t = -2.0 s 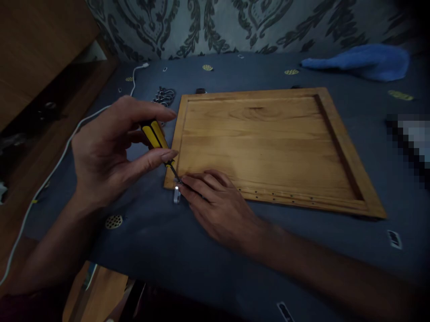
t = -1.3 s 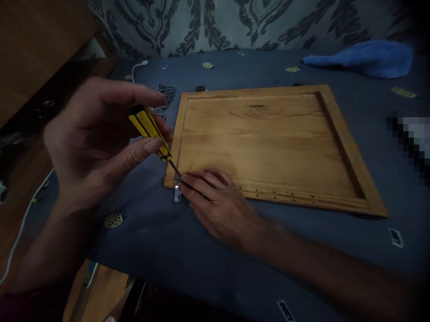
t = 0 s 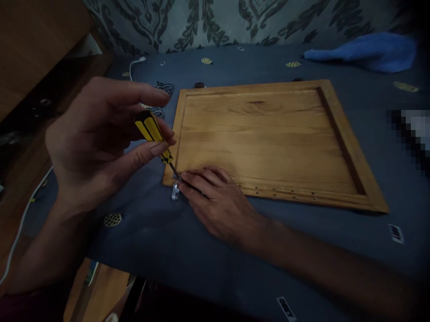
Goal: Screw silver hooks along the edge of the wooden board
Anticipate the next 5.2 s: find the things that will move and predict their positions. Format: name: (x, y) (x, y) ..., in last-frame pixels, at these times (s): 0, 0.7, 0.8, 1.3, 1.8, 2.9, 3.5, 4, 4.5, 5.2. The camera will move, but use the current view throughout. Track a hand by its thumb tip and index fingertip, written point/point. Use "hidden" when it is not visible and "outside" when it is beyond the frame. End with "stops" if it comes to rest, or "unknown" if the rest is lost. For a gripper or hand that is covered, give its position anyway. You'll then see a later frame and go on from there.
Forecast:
yellow and black screwdriver: (161, 148) (158, 146) (158, 146) (162, 148) (145, 132) (163, 149) (160, 149) (163, 150) (155, 143) (165, 149)
left hand: (173, 150)/(176, 90) (165, 140)/(169, 96) (164, 135)/(173, 97) (172, 152)/(183, 104) (161, 139)/(143, 70) (170, 153)/(183, 92) (172, 155)/(181, 98) (169, 158)/(183, 104) (168, 152)/(164, 83) (172, 162)/(184, 102)

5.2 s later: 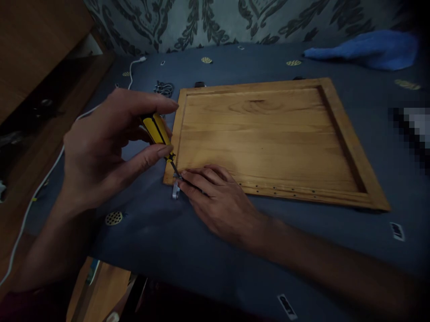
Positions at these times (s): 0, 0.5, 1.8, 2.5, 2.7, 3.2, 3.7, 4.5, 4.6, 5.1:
yellow and black screwdriver: (165, 147) (165, 146) (163, 148) (161, 146) (163, 147) (162, 147) (167, 120) (206, 145) stops
left hand: (172, 160)/(184, 99) (174, 158)/(180, 99) (174, 157)/(187, 103) (174, 157)/(178, 103) (174, 164)/(184, 106) (174, 159)/(174, 100) (179, 119)/(164, 92) (192, 154)/(190, 143) (186, 190)/(188, 159) (180, 204)/(180, 162)

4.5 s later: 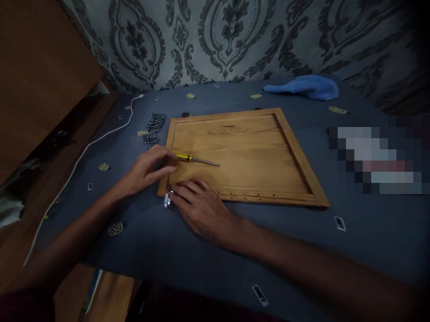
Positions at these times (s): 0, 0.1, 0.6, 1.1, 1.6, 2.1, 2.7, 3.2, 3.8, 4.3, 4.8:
yellow and black screwdriver: (191, 159) (191, 159) (191, 159) (191, 159) (191, 159) (191, 159) (189, 165) (183, 162) (146, 166) (146, 168) (149, 169)
left hand: (178, 170)/(177, 162) (174, 198)/(176, 175) (171, 212)/(170, 177) (172, 212)/(167, 176) (172, 212)/(168, 177) (172, 213)/(169, 178) (179, 168)/(181, 155) (174, 163)/(171, 159) (145, 152)/(152, 149) (141, 153)/(153, 149) (159, 168)/(147, 151)

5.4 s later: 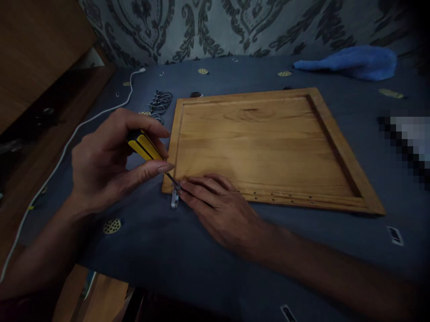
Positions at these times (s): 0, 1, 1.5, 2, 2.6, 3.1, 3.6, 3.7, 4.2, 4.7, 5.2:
yellow and black screwdriver: (155, 158) (156, 147) (205, 154) (210, 161) stops
left hand: (174, 169)/(175, 129) (165, 149)/(163, 123) (192, 156)/(193, 148) (178, 203)/(189, 163) (178, 207)/(191, 180) (176, 209)/(189, 182) (177, 213)/(189, 182) (176, 208)/(189, 178) (171, 153)/(164, 154) (173, 158)/(170, 160) (184, 164)/(185, 161)
right hand: (193, 204)/(176, 193) (193, 203)/(177, 193) (194, 204)/(177, 194) (210, 193)/(184, 185) (202, 195)/(184, 194) (197, 203)/(180, 193) stops

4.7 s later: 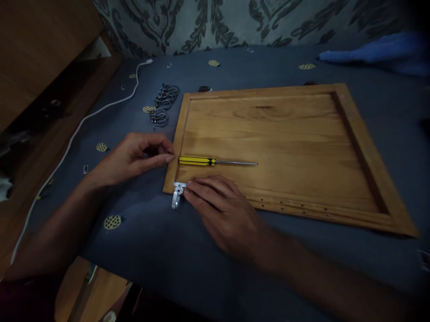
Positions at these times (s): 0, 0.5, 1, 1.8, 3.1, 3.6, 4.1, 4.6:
small dark screw: (153, 131) (153, 131) (153, 131) (153, 131) hidden hidden hidden (173, 183)
left hand: (176, 158)/(172, 159) (186, 165)/(188, 161) (189, 163)/(193, 159) (188, 161)/(190, 158) (148, 129)/(154, 130) (149, 134)/(152, 136) (147, 133)/(146, 135) (171, 183)/(168, 187)

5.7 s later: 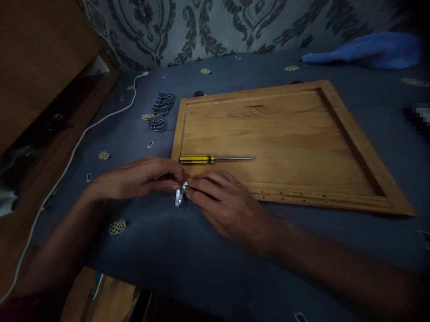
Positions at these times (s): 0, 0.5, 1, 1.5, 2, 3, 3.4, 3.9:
yellow and black screwdriver: (214, 159) (214, 159) (214, 159) (214, 159) (214, 159) (215, 158) (214, 159) (163, 139)
left hand: (181, 186)/(178, 190) (186, 187)/(176, 190) (184, 187)/(180, 191) (183, 188)/(181, 190) (183, 187)/(181, 190) (189, 158)/(186, 155) (194, 159)/(188, 157) (150, 114)/(150, 119)

